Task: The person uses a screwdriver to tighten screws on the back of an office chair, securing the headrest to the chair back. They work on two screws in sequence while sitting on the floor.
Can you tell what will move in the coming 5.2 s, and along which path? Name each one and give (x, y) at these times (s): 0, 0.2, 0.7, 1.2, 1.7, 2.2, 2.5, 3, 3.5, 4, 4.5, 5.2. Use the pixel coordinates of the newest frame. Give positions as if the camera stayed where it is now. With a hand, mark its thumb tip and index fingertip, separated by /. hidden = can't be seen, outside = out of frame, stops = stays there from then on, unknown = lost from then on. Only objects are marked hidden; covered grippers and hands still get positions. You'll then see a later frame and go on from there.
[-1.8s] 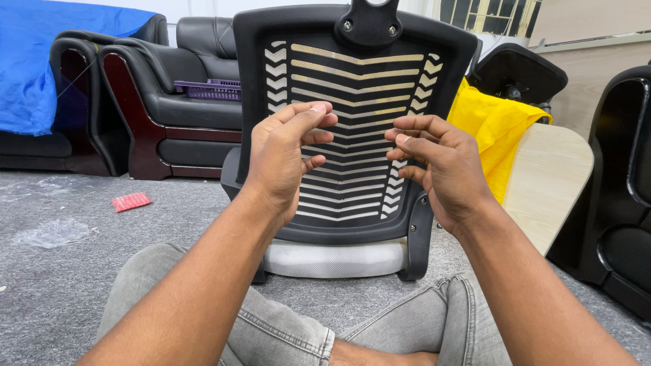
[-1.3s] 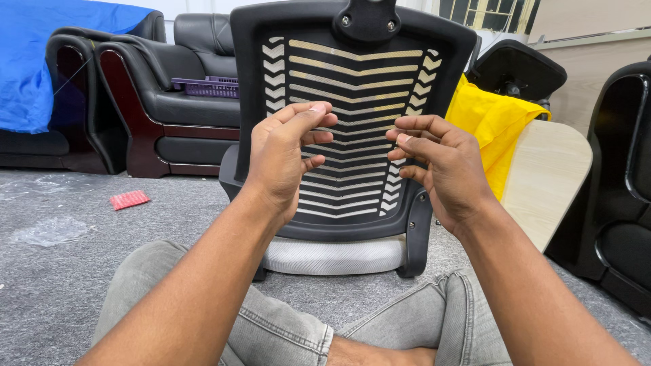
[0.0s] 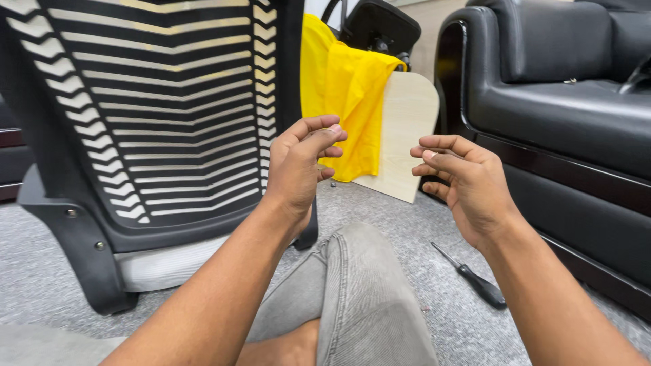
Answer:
black-handled screwdriver: (472, 278) (472, 278) (472, 278) (488, 278) (491, 282) (488, 286) (483, 282) (460, 249) (443, 172) (409, 135) (381, 55) outside
left hand: (335, 129)/(340, 121) (353, 142)/(358, 137) (442, 206)/(438, 206) (457, 239)/(447, 238) (459, 245)/(452, 243) (455, 245)/(451, 242) (448, 236)/(448, 237) (417, 200)/(417, 199) (373, 186)/(377, 187) (355, 166)/(358, 168) (330, 145)/(333, 145) (277, 64)/(278, 64)
right hand: (428, 153)/(419, 143) (442, 163)/(433, 154) (481, 235)/(474, 229) (495, 290)/(500, 279) (494, 300)/(502, 295) (484, 310)/(504, 290) (484, 302)/(496, 296) (456, 249)/(456, 255) (439, 183)/(432, 198) (405, 160)/(401, 170) (386, 118)/(377, 131) (350, 36)/(358, 28)

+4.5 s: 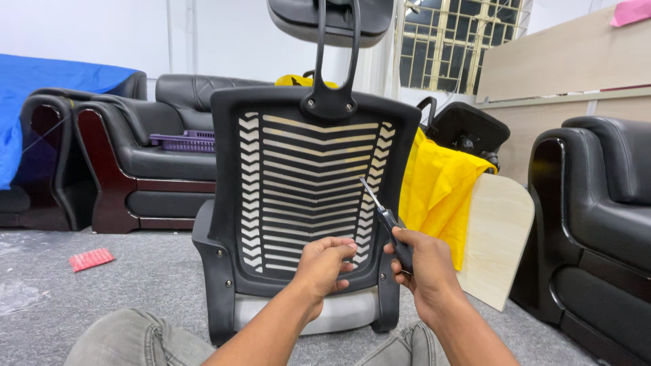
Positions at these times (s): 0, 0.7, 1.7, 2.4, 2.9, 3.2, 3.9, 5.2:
black-handled screwdriver: (391, 223) (367, 174) (345, 131) (329, 121) (330, 115) (329, 116) (315, 126) (321, 104)
left hand: (354, 248)/(356, 246) (316, 189)/(315, 185) (312, 145)/(265, 118) (310, 141)/(265, 114) (302, 142)/(263, 113) (300, 142)/(262, 114) (307, 142)/(262, 109) (309, 142)/(265, 118)
right hand: (399, 231)/(392, 239) (370, 185)/(376, 176) (336, 134)/(351, 123) (316, 123)/(336, 106) (326, 122)/(336, 104) (334, 128)/(330, 106) (307, 138)/(316, 114) (309, 117)/(320, 90)

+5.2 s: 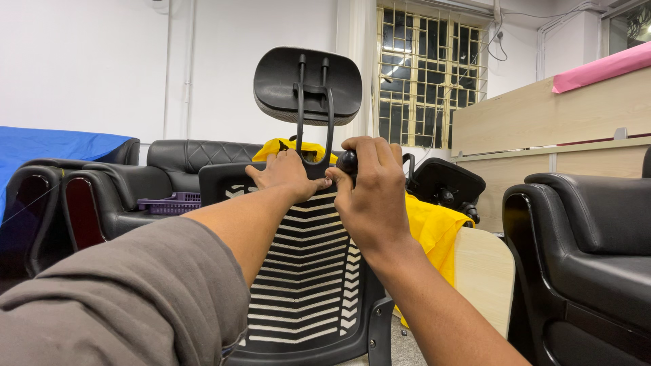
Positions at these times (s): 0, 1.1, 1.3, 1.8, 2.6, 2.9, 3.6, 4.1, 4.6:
black-handled screwdriver: (347, 164) (350, 172) (354, 166) (347, 172) (345, 172) (346, 173) (351, 176) (355, 177) (353, 170)
right hand: (335, 171)/(345, 148) (345, 177)/(350, 153) (348, 174)/(358, 134) (340, 186)/(350, 152) (340, 179)/(342, 147) (347, 180)/(342, 151) (344, 182)/(356, 164) (351, 183)/(360, 169) (347, 176)/(356, 156)

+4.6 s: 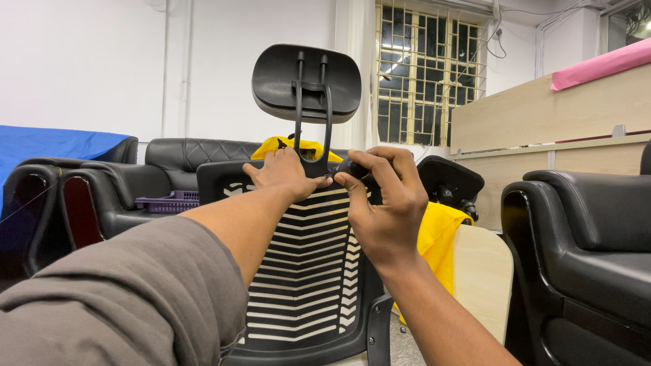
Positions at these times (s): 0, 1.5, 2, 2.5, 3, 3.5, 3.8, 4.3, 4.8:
black-handled screwdriver: (351, 169) (361, 170) (344, 174) (364, 166) (353, 168) (351, 173) (350, 180) (356, 175) (355, 176)
right hand: (344, 175)/(354, 155) (338, 170)/(372, 157) (345, 181)/(346, 154) (348, 160)/(376, 152) (338, 174)/(357, 153) (335, 178)/(360, 164) (335, 186)/(361, 174) (364, 184)/(365, 152) (349, 187)/(362, 155)

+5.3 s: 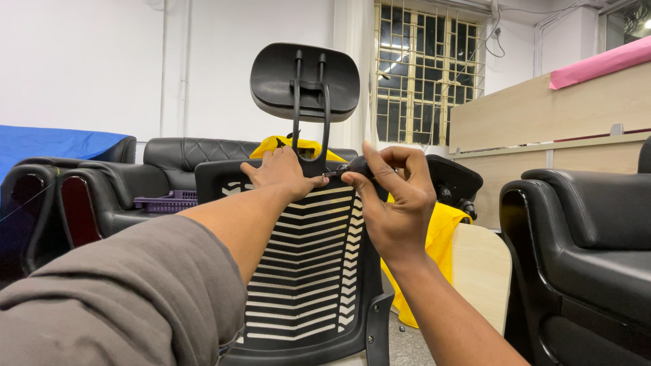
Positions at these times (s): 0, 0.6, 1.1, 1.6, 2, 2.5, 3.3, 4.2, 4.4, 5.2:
right hand: (349, 178)/(363, 144) (364, 179)/(366, 144) (339, 185)/(363, 151) (357, 177)/(360, 144) (351, 169)/(375, 148) (345, 170)/(371, 155) (341, 171)/(368, 163) (350, 188)/(364, 157) (340, 190)/(355, 159) (365, 185)/(364, 155)

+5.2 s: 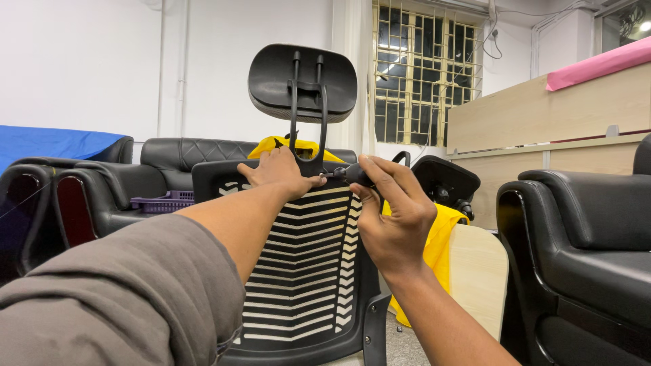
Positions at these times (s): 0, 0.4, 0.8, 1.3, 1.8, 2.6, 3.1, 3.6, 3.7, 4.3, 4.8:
right hand: (364, 184)/(363, 155) (346, 181)/(361, 150) (354, 186)/(357, 149) (345, 188)/(357, 157) (357, 192)/(349, 153) (341, 197)/(351, 164) (345, 199)/(360, 163) (344, 199)/(353, 168) (341, 191)/(351, 158) (361, 188)/(354, 154) (347, 192)/(348, 159)

